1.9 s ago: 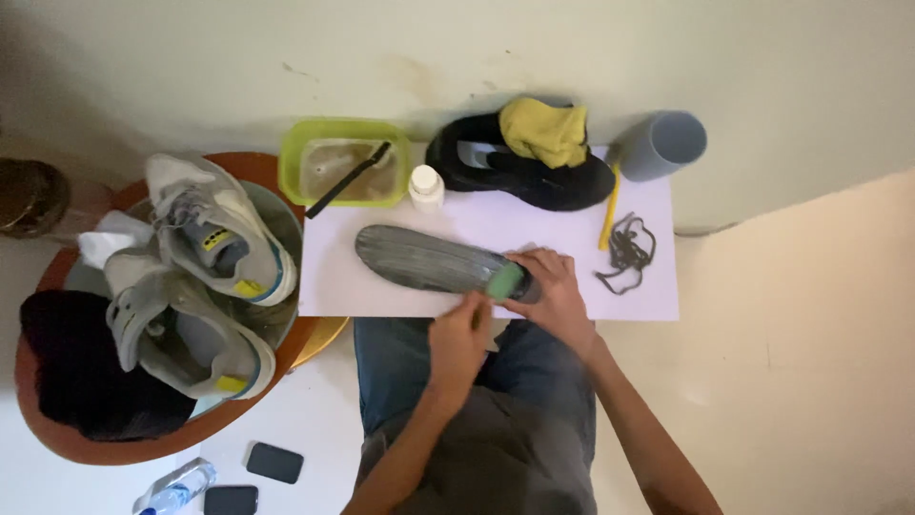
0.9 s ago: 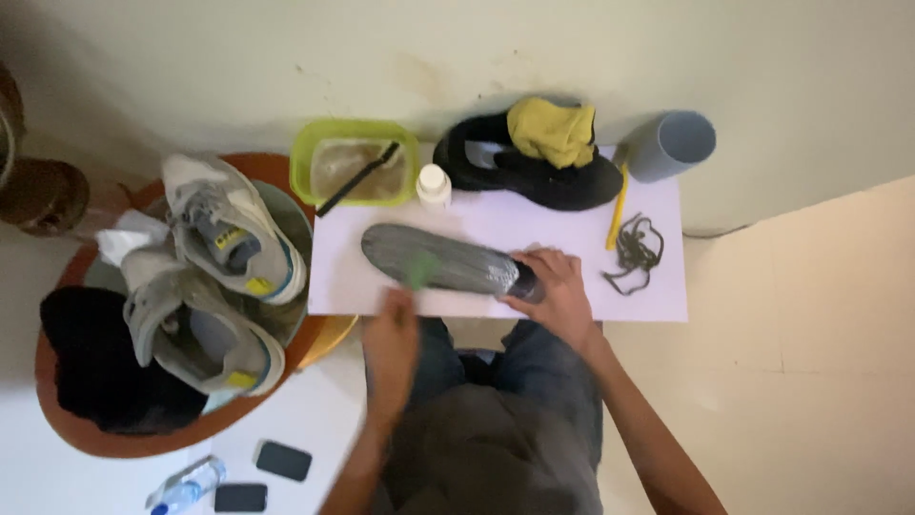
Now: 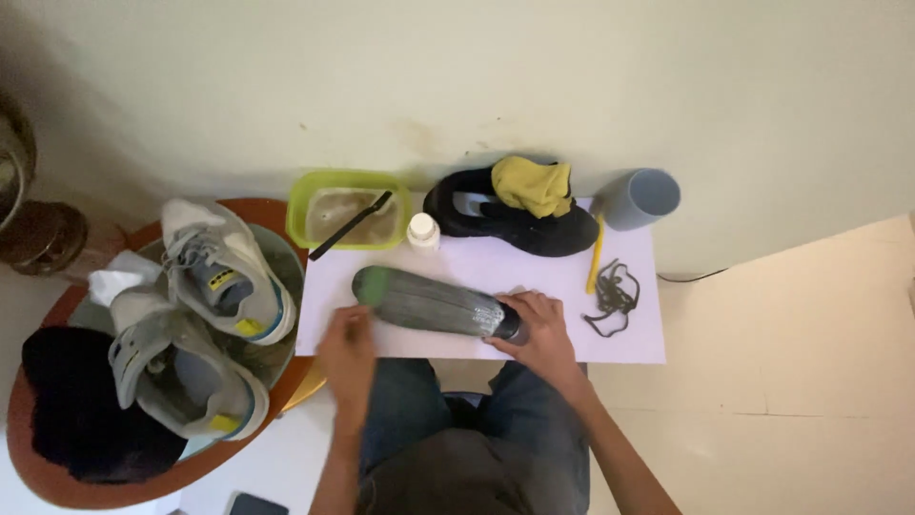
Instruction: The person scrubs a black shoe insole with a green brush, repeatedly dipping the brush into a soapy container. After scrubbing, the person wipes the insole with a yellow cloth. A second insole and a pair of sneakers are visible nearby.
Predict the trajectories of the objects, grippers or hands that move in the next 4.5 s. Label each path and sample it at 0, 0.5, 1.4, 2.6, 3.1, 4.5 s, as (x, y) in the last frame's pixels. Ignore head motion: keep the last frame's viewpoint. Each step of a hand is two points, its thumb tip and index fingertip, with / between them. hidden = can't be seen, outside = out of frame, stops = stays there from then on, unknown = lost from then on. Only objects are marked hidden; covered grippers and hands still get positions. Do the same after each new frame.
green brush: (369, 298) (394, 297) (457, 314) (489, 326) (464, 315) (377, 302)
left hand: (363, 315)/(367, 309) (386, 322)/(390, 317) (449, 336)/(453, 335) (482, 338)/(481, 340) (457, 334)/(459, 339) (372, 317)/(367, 333)

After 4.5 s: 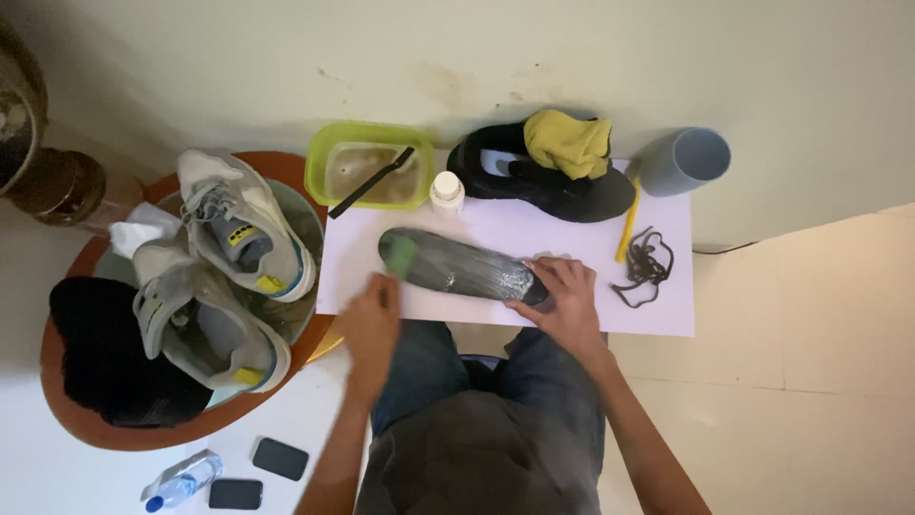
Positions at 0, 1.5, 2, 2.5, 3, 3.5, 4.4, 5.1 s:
black shoe insole: (466, 269) (489, 248) (521, 256) (511, 281) (507, 285) (511, 282) (514, 287) (517, 290)
green brush: (397, 266) (400, 267) (394, 276) (397, 283) (401, 294) (435, 286) (431, 291) (421, 290)
left hand: (392, 281)/(387, 296) (385, 280)/(396, 313) (378, 284)/(389, 322) (381, 290)/(391, 331) (396, 299)/(400, 325) (426, 289)/(417, 315) (425, 296)/(422, 319) (414, 290)/(401, 312)
right hand: (506, 306)/(526, 265) (533, 279)/(553, 221) (577, 226)/(571, 228) (457, 229)/(456, 238) (460, 274)/(449, 249) (470, 304)/(467, 278) (474, 298)/(478, 278) (486, 285)/(484, 269)

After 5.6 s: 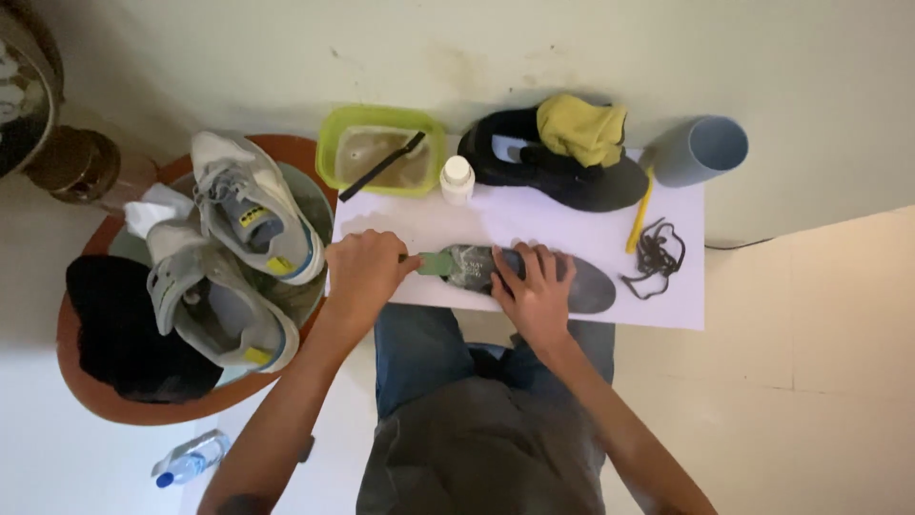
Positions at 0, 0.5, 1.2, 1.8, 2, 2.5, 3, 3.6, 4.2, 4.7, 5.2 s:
green brush: (427, 263) (433, 252) (450, 256) (438, 263) (457, 251) (449, 251) (427, 275) (444, 276) (448, 267) (428, 266) (448, 259)
left hand: (411, 260)/(395, 276) (428, 238)/(419, 236) (447, 257)/(425, 255) (434, 268)/(409, 276) (458, 253)/(432, 261) (445, 254)/(428, 261) (422, 270)/(400, 279) (434, 275)/(418, 282) (443, 268)/(423, 278) (419, 263)/(397, 271) (437, 260)/(424, 265)

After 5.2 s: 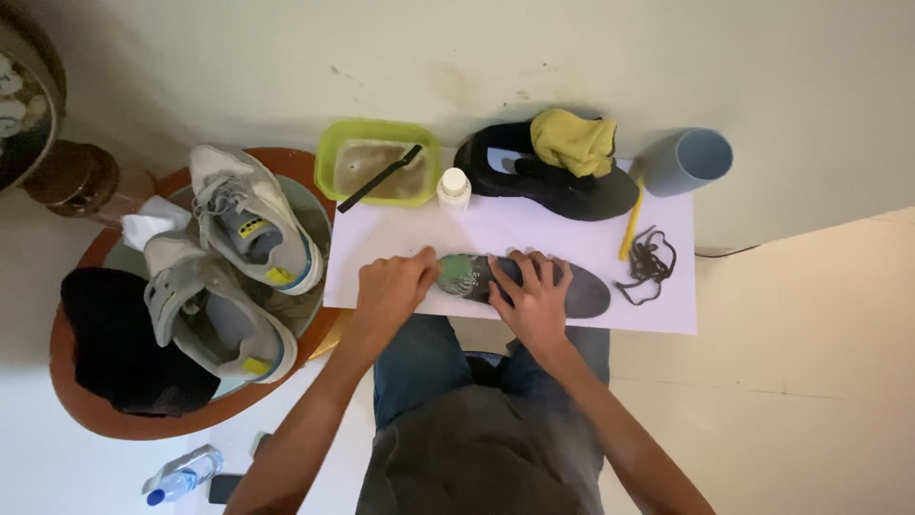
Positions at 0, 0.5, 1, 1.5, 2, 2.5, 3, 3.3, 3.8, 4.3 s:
green brush: (446, 269) (431, 281) (393, 188) (410, 186) (403, 180) (397, 188) (413, 184) (408, 185) (380, 184) (356, 178)
black toothbrush: (380, 177) (380, 177) (380, 177) (380, 177) (380, 177) (380, 177) (380, 177) (357, 162) (334, 179) (323, 183)
left hand: (436, 269)/(422, 275) (419, 277)/(405, 280) (393, 209)/(379, 178) (415, 203)/(402, 170) (395, 184)/(374, 162) (397, 206)/(382, 172) (366, 200)/(382, 167) (325, 185)/(319, 163) (311, 211)/(303, 210) (327, 214)/(313, 210)
right hand: (494, 279)/(489, 264) (495, 280)/(490, 265) (497, 279)/(492, 261) (517, 277)/(511, 260) (530, 277)/(523, 260) (495, 281)/(485, 263) (408, 230)/(401, 195) (399, 217)/(383, 205) (377, 220)/(358, 220) (341, 213)/(332, 200)

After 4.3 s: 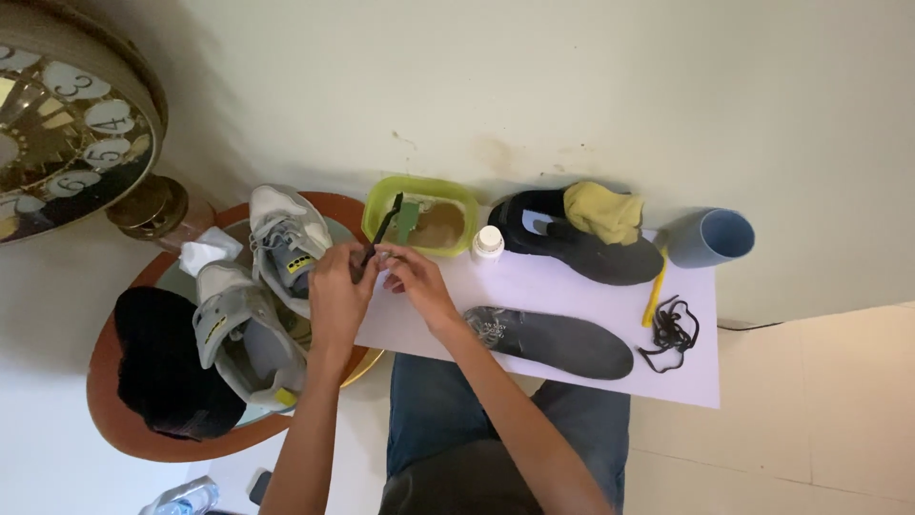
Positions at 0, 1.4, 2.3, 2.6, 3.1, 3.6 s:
yellow cloth: (603, 212) (611, 232) (521, 333) (553, 344) (484, 331) (573, 348)
left hand: (375, 258)/(363, 253) (618, 259)/(616, 216) (533, 359)/(551, 329) (564, 368)/(581, 344) (501, 329)/(510, 324) (598, 363)/(600, 339)
right hand: (388, 258)/(380, 246) (685, 197)/(663, 193) (586, 370)/(605, 326) (583, 375)/(599, 329) (576, 369)/(596, 327) (592, 372)/(611, 325)

